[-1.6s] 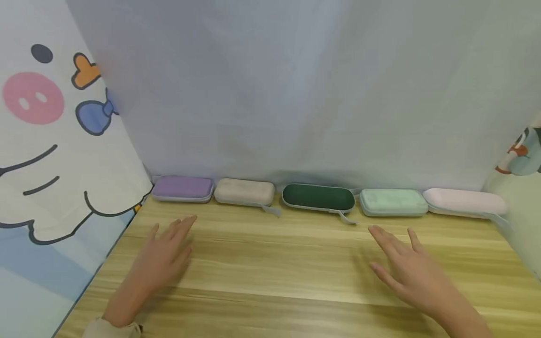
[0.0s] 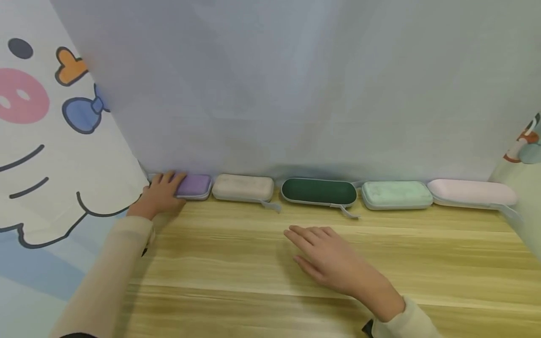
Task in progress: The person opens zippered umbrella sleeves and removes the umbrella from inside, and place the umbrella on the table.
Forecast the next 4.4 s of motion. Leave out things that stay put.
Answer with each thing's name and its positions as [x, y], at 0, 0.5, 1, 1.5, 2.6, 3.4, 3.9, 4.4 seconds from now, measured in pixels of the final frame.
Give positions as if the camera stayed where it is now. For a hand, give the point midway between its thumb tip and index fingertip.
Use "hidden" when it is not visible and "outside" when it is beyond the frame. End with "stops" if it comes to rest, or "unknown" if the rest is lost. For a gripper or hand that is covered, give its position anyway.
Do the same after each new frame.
purple zippered umbrella case: [183, 186] [183, 199] [195, 219] [230, 240] [297, 260] [295, 270] stops
left hand: [188, 187] [188, 198] [199, 215] [230, 236] [265, 241] [264, 241] [261, 245] [260, 245]

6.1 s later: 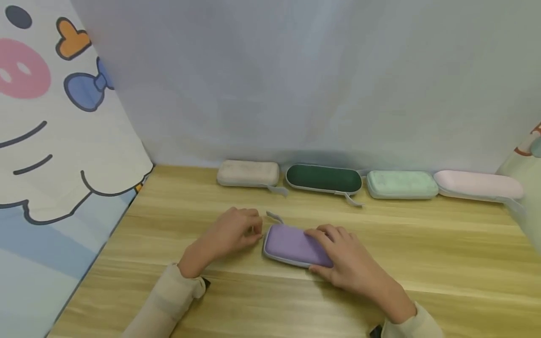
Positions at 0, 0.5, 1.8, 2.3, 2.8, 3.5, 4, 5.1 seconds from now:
purple zippered umbrella case: [303, 247] [308, 242] [305, 248] [302, 254] [302, 248] [304, 239] [305, 235] [301, 235]
left hand: [257, 234] [260, 239] [269, 237] [268, 236] [272, 244] [275, 254] [275, 259] [264, 249]
right hand: [301, 246] [306, 240] [304, 246] [294, 263] [293, 258] [295, 248] [295, 242] [301, 251]

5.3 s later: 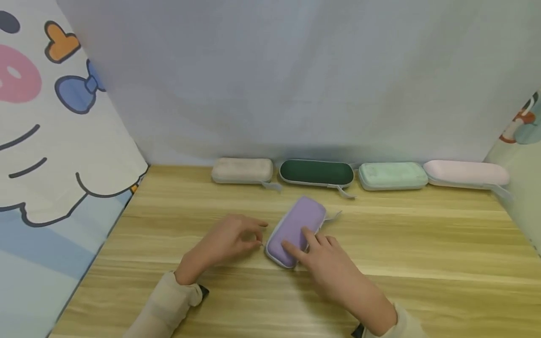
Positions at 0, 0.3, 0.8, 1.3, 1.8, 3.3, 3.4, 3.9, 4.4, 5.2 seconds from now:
purple zippered umbrella case: [296, 231] [296, 231] [297, 235] [302, 244] [308, 237] [298, 235] stops
left hand: [257, 238] [256, 232] [256, 234] [256, 240] [263, 248] [261, 238] [262, 240] [266, 243] [273, 244] [291, 252]
right hand: [293, 250] [287, 246] [285, 236] [290, 240] [293, 232] [305, 233] stops

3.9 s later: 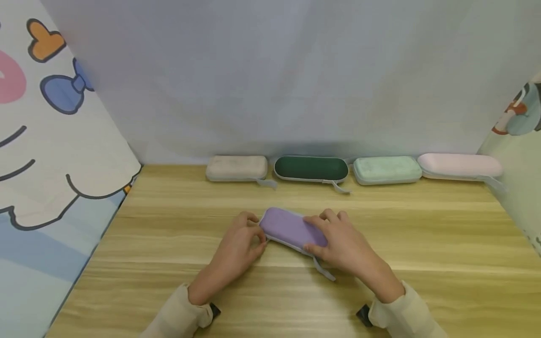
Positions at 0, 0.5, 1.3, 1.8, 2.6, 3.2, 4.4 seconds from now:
purple zippered umbrella case: [293, 231] [295, 231] [297, 231] [296, 232] [302, 231] [304, 232] [303, 241]
left hand: [261, 241] [268, 242] [286, 249] [291, 253] [271, 221] [269, 226] [263, 234]
right hand: [299, 230] [299, 228] [299, 229] [298, 229] [309, 226] [325, 231] [335, 231]

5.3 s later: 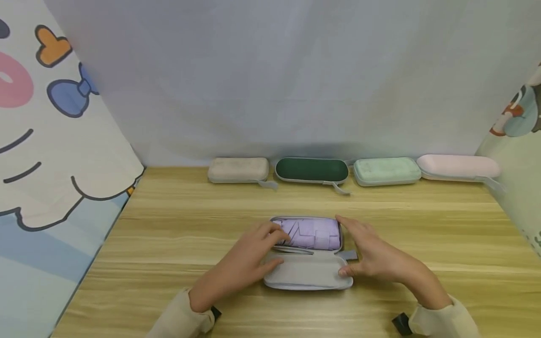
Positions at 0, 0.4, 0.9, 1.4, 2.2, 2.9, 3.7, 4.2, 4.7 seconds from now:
folded purple umbrella: [306, 233] [307, 233] [308, 234] [308, 233] [304, 228] [231, 199] [143, 211] [144, 217] [142, 217]
left hand: [283, 246] [295, 231] [310, 229] [303, 231] [298, 221] [233, 196] [150, 204] [146, 209] [195, 207]
right hand: [329, 238] [329, 240] [329, 241] [329, 241] [326, 246] [324, 254] stops

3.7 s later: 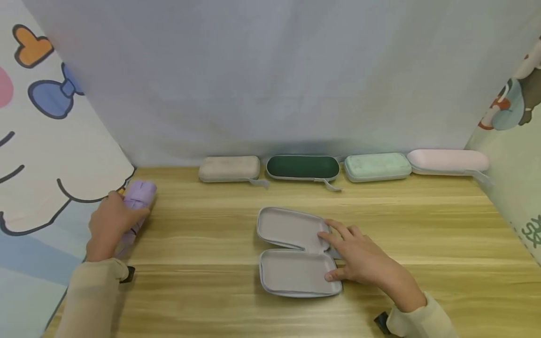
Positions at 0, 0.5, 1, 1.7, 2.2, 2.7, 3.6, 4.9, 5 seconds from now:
purple zippered umbrella case: [298, 253] [299, 252] [299, 254] [298, 255] [295, 257] [271, 255] [221, 269] [178, 218] [178, 218]
dark green zippered umbrella case: [303, 167] [303, 167] [303, 167] [303, 167] [303, 167] [303, 167] [302, 165] [302, 230] [300, 241]
left hand: [140, 205] [136, 210] [185, 207] [258, 210] [259, 215] [232, 226] [180, 261] [149, 231] [149, 230]
right hand: [315, 249] [315, 249] [314, 249] [313, 250] [310, 250] [310, 214] [299, 166] [304, 225] [302, 234]

